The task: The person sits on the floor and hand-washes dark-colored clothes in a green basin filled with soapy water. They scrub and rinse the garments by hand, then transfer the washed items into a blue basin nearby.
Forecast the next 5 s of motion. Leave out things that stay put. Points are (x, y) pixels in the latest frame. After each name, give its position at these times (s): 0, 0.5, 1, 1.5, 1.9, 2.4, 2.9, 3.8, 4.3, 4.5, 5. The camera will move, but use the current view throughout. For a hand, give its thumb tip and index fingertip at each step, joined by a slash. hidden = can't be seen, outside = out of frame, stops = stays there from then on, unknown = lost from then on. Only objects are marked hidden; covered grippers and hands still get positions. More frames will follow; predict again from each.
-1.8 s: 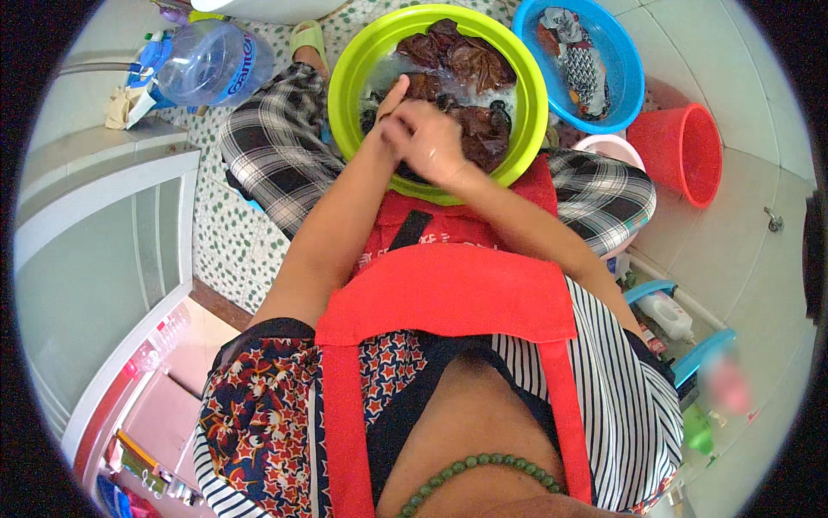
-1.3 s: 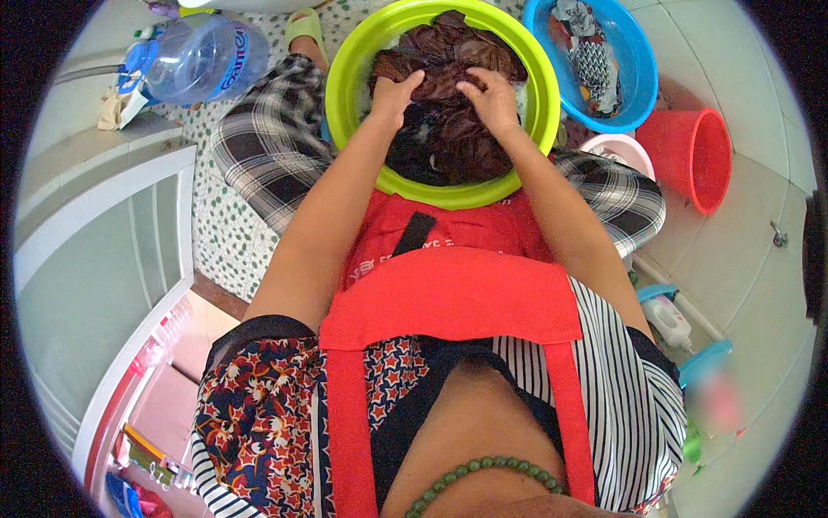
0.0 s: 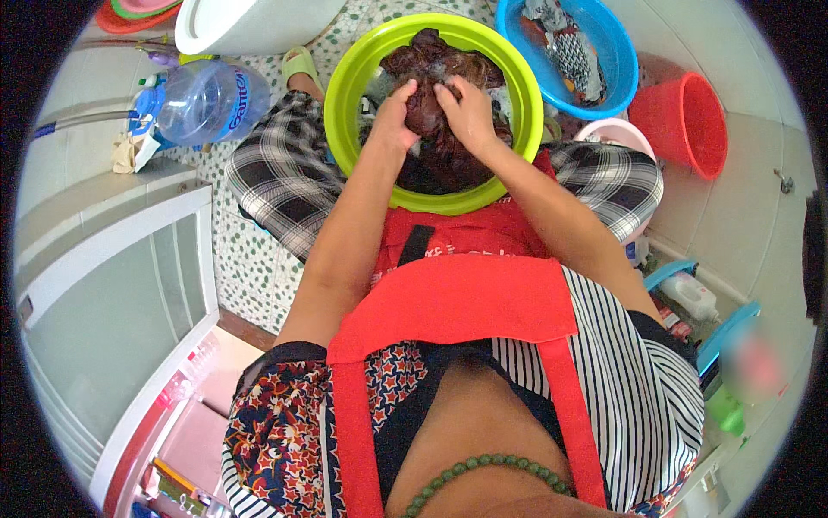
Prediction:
dark brown garment: (433, 106) (442, 119) (452, 124) (431, 98) (444, 133) (450, 147) (435, 117) (421, 111) (475, 99) (459, 99) (435, 118)
left hand: (410, 80)/(426, 79) (426, 90)/(439, 96) (409, 102)/(429, 99) (398, 74)/(382, 67) (410, 116)/(413, 100) (409, 108)/(407, 100) (391, 62)/(414, 66) (406, 91)/(426, 89) (489, 29)/(490, 11) outside (429, 111)/(402, 82)
right hand: (435, 93)/(443, 94) (439, 106)/(435, 87) (386, 165)/(384, 150) (434, 106)/(431, 77) (440, 124)/(436, 107) (444, 124)/(446, 117) (430, 106)/(425, 73) (397, 129)/(410, 110) (486, 59)/(461, 58) (492, 35)/(465, 29) (444, 129)/(457, 88)

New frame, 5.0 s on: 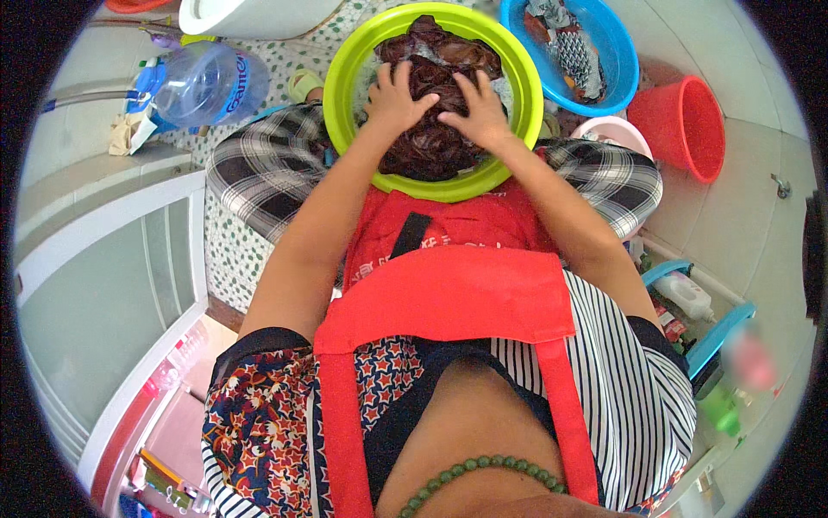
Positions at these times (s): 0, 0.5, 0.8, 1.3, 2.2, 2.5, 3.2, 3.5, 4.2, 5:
dark brown garment: (433, 106) (432, 116) (439, 132) (416, 124) (442, 131) (419, 106) (433, 136) (438, 153) (425, 120) (438, 125)
left hand: (428, 99)/(402, 70) (438, 111)/(424, 99) (428, 90)/(424, 92) (428, 83)/(412, 78) (435, 101)/(429, 107) (421, 57)/(413, 67) (431, 126)/(425, 118) (431, 115)/(428, 116) (426, 112)/(414, 98) (430, 91)/(421, 92)
right hand: (442, 118)/(457, 78) (435, 122)/(442, 98) (440, 99)/(449, 100) (423, 128)/(427, 94) (446, 130)/(450, 120) (416, 111)/(422, 78) (427, 144)/(433, 111) (431, 139)/(432, 122) (428, 147)/(428, 100) (446, 110)/(447, 102)

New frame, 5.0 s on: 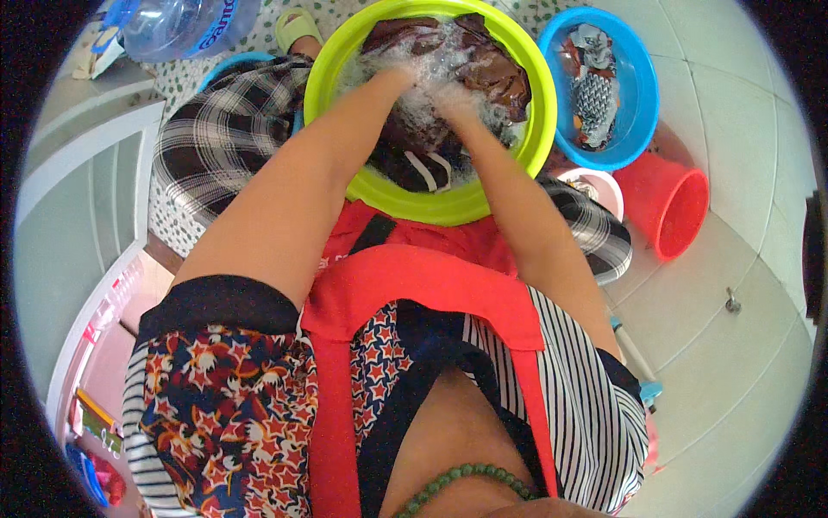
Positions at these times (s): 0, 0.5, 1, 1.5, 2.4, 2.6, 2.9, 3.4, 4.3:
dark brown garment: (420, 114) (399, 122) (412, 143) (417, 108) (413, 140) (409, 152) (421, 123) (415, 114) (409, 109)
left hand: (424, 76)/(413, 72) (408, 99)/(391, 77) (412, 120)/(410, 106) (417, 69)/(408, 66) (414, 114)/(408, 104) (414, 114)/(408, 111) (414, 80)/(405, 83) (449, 111)/(440, 87) (356, 111)/(355, 93)
right hand: (434, 103)/(438, 92) (401, 162)/(398, 123) (410, 148)/(414, 113) (411, 92)/(422, 82) (412, 136)/(416, 112) (408, 142)/(407, 122) (411, 114)/(421, 102) (434, 166)/(425, 153) (440, 119)/(458, 103)

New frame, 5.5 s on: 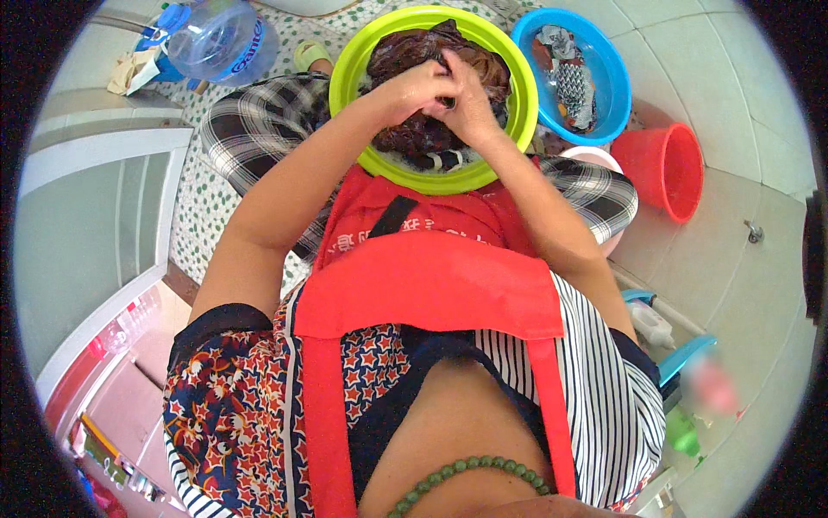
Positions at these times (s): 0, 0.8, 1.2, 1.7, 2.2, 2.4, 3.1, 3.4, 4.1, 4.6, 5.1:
dark brown garment: (420, 110) (474, 6) (531, 39) (449, 88) (433, 105) (434, 109) (436, 91) (442, 84) (487, 50) (484, 41) (470, 18)
left hand: (455, 97)/(455, 79) (436, 97)/(445, 9) (507, 104)/(511, 70) (417, 87)/(429, 62) (415, 125)/(421, 102) (420, 131)/(422, 114) (408, 99)/(419, 88) (420, 56)/(423, 46) unknown

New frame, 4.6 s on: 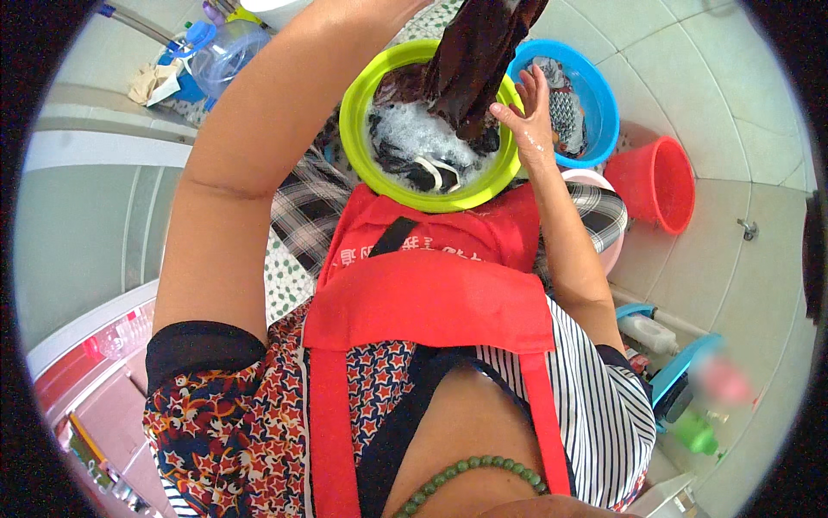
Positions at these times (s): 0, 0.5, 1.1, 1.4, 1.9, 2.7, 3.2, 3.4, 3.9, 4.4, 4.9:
dark brown garment: (472, 58) (462, 43) (462, 77) (452, 87) (444, 96) (445, 132) (446, 147) (451, 127) (436, 128) (452, 167) (445, 159)
left hand: outside outside (419, 80)/(423, 64) (440, 60)/(456, 54) (471, 83)/(466, 91) (460, 112)/(431, 121) (403, 69)/(452, 77) (435, 62)/(449, 72) (436, 109)/(428, 114) (450, 121)/(455, 132) (389, 85)/(421, 102)
right hand: (492, 106)/(534, 70) (532, 70)/(470, 79) (473, 55)/(459, 53) (469, 92)/(443, 83) (429, 129)/(433, 129) (471, 108)/(441, 111) (457, 104)/(432, 111) (442, 124)/(431, 138) (424, 163)/(434, 151) (465, 105)/(434, 123) (449, 105)/(423, 110)

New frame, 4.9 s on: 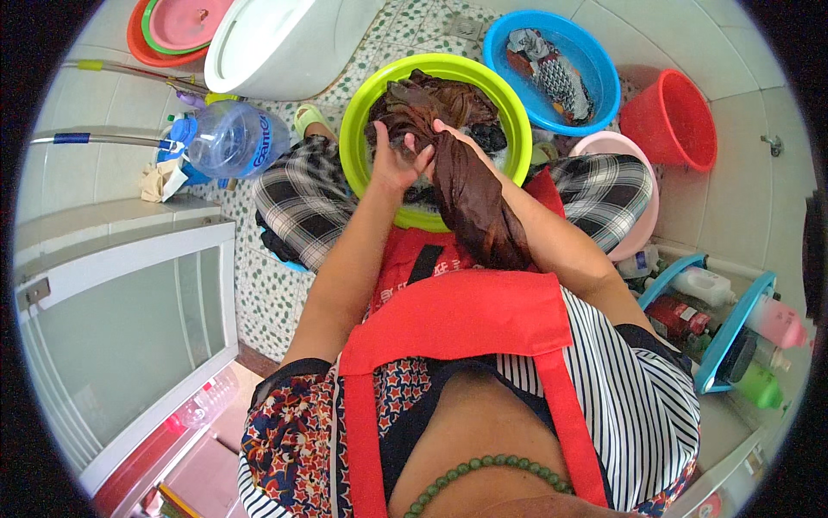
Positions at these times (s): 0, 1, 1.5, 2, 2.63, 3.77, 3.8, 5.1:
dark brown garment: (455, 175) (428, 169) (450, 170) (465, 139) (441, 142) (400, 130) (399, 130) (557, 35)
left hand: (377, 120)/(415, 124) (408, 127)/(394, 114) (388, 78)/(416, 93) (377, 117)/(397, 77) (395, 79)/(419, 78) (396, 89)/(411, 99) (395, 90)/(411, 99) (509, 8)/(526, 9)
right hand: (439, 123)/(416, 137) (413, 187)/(435, 150) (448, 125)/(432, 151) (493, 111)/(479, 130) (430, 141)/(427, 111) (424, 169)/(423, 123) (424, 169)/(422, 122) (566, 41)/(570, 17)

